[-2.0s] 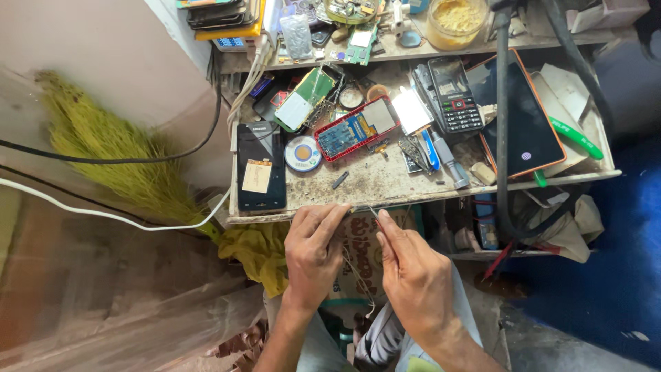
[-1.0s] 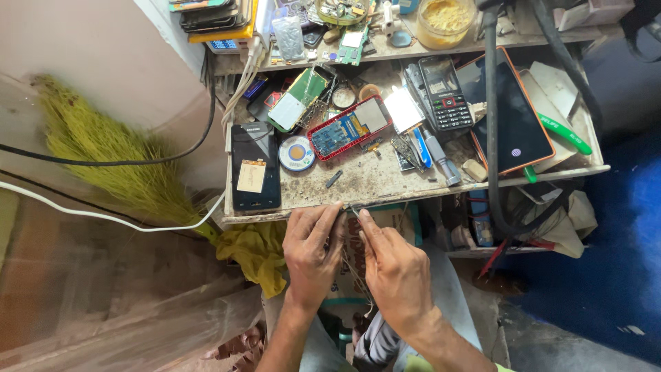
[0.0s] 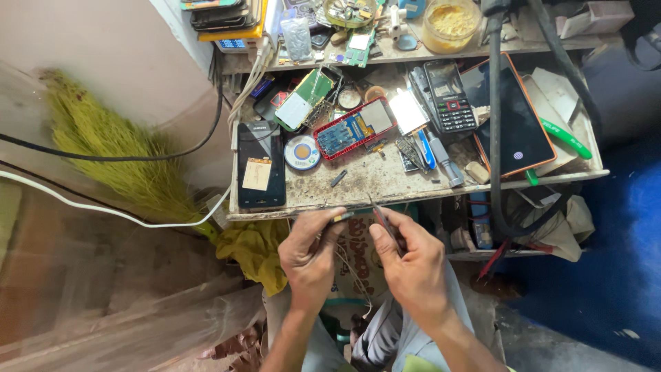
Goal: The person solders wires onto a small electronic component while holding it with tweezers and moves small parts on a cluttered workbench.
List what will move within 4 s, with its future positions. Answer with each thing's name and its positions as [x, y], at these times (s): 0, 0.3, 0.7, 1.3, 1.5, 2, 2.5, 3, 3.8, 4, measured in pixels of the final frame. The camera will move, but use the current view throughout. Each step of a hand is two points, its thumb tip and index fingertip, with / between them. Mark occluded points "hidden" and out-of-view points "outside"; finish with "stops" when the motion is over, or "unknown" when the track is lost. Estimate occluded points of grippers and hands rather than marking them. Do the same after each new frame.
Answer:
small black phone battery: [344, 216] [355, 232] [355, 238] [359, 243] [362, 244] [359, 245] [360, 252] [361, 244] [360, 252] [367, 255]
red and silver utility knife: [385, 223] [395, 222] [399, 231] [399, 240] [398, 242] [402, 241] [400, 242] [400, 245] [390, 277] [390, 264]
left hand: [341, 227]/[339, 209] [355, 242]/[352, 224] [354, 250]/[353, 232] [353, 254]/[353, 237] [352, 256]/[354, 238] [358, 256]/[356, 235] [353, 254]/[357, 235] [359, 258]/[356, 239] [359, 266]/[354, 248] [364, 268]/[358, 250]
right hand: [374, 230]/[376, 212] [372, 237]/[363, 225] [374, 242]/[364, 230] [381, 246]/[365, 234] [383, 247]/[365, 234] [381, 249]/[372, 236] [379, 249]/[371, 236] [379, 250]/[369, 240] [377, 249]/[384, 245] [383, 248]/[391, 250]

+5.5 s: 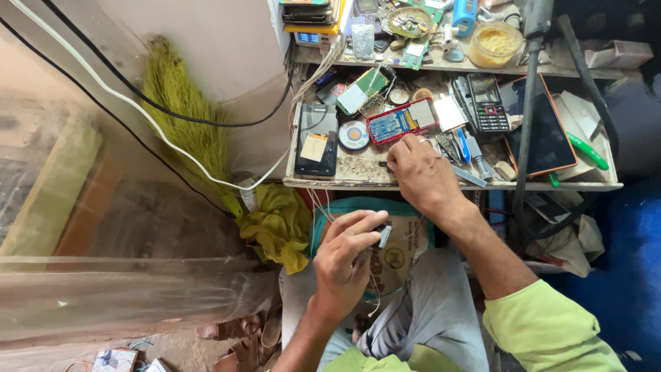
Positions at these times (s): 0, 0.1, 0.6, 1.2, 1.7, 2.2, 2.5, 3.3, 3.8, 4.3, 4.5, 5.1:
small black phone battery: [381, 235] [381, 234] [381, 220] [382, 198] [385, 186] [386, 190] [389, 190] [391, 191] stops
red and silver utility knife: [463, 175] [463, 175] [463, 175] [463, 175] [445, 164] [449, 177] [430, 196] [427, 192] [422, 196] [420, 190] [420, 189] [414, 204]
left hand: [371, 239]/[373, 233] [371, 238]/[375, 232] [369, 229]/[377, 218] [373, 200]/[393, 181] [369, 187]/[392, 178] [366, 195]/[391, 182] [367, 193]/[391, 181] [371, 194]/[391, 181] [369, 198]/[392, 184] [375, 198]/[393, 184] stops
right hand: [390, 164]/[395, 159] [391, 165]/[395, 160] [405, 192]/[402, 185] [393, 205]/[388, 194] [437, 181]/[446, 168] [447, 204]/[447, 196] [428, 234]/[424, 205] [429, 240]/[421, 202] [428, 239]/[420, 207] [428, 237]/[415, 201] [429, 236]/[416, 200] [418, 239]/[406, 210]

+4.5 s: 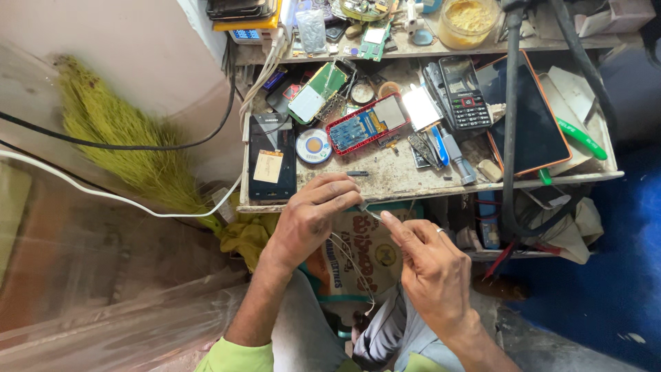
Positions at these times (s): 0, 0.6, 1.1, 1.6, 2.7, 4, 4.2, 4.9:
left hand: [341, 212]/[357, 195] [341, 210]/[358, 193] [343, 211]/[356, 193] [343, 209]/[357, 193] [339, 207]/[356, 193] [341, 206]/[356, 192] [340, 206]/[356, 192] [572, 273]/[605, 269]
right hand: [405, 246]/[385, 211] [395, 247]/[378, 217] [408, 246]/[384, 211] [409, 244]/[384, 209] [408, 245]/[385, 212] [409, 242]/[385, 207] [409, 243]/[384, 207] [568, 244]/[577, 237]

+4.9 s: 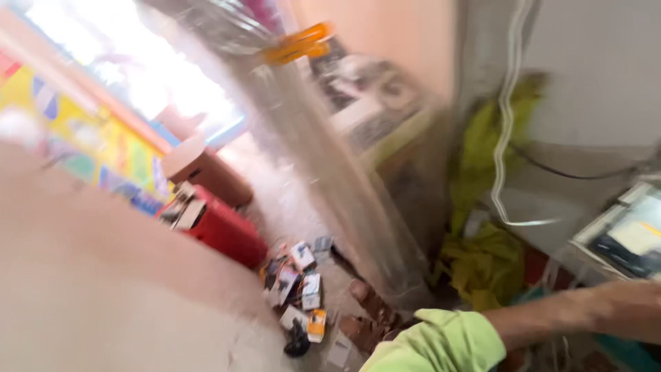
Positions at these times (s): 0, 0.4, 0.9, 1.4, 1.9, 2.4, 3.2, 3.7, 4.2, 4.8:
small black phone battery: hidden hidden hidden [436, 202] [392, 183] [383, 184] stops
red and silver utility knife: hidden hidden hidden [481, 202] [426, 180] [409, 180] stops
left hand: [586, 293]/[621, 290] [638, 349]/outside outside [424, 211]/[445, 189] [390, 186]/[392, 168] [384, 193]/[385, 171] stops
right hand: [584, 263]/[593, 257] [582, 252]/[585, 249] [594, 262]/[594, 260] [487, 208]/[483, 201] [420, 183]/[416, 167] [411, 187]/[406, 172] [413, 187]/[406, 173] [415, 188]/[403, 173] [417, 192]/[403, 177] [416, 186]/[403, 172]

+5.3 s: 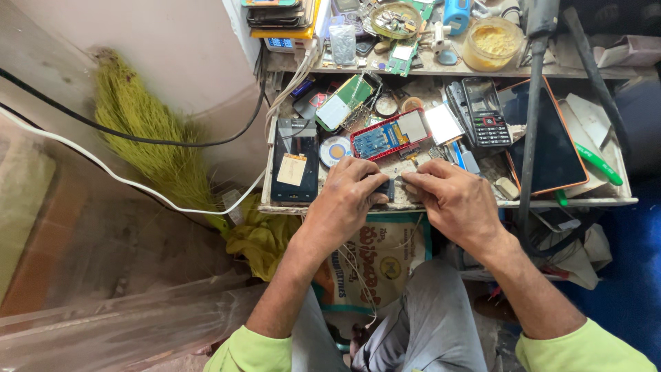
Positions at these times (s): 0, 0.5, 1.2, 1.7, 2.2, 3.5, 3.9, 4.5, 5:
right hand: [418, 189]/[405, 174] [418, 190]/[404, 177] [416, 194]/[404, 180] [421, 194]/[402, 182] [417, 192]/[406, 177] [423, 197]/[400, 187] [420, 190]/[405, 176] [423, 197]/[402, 181] [424, 199]/[401, 183]

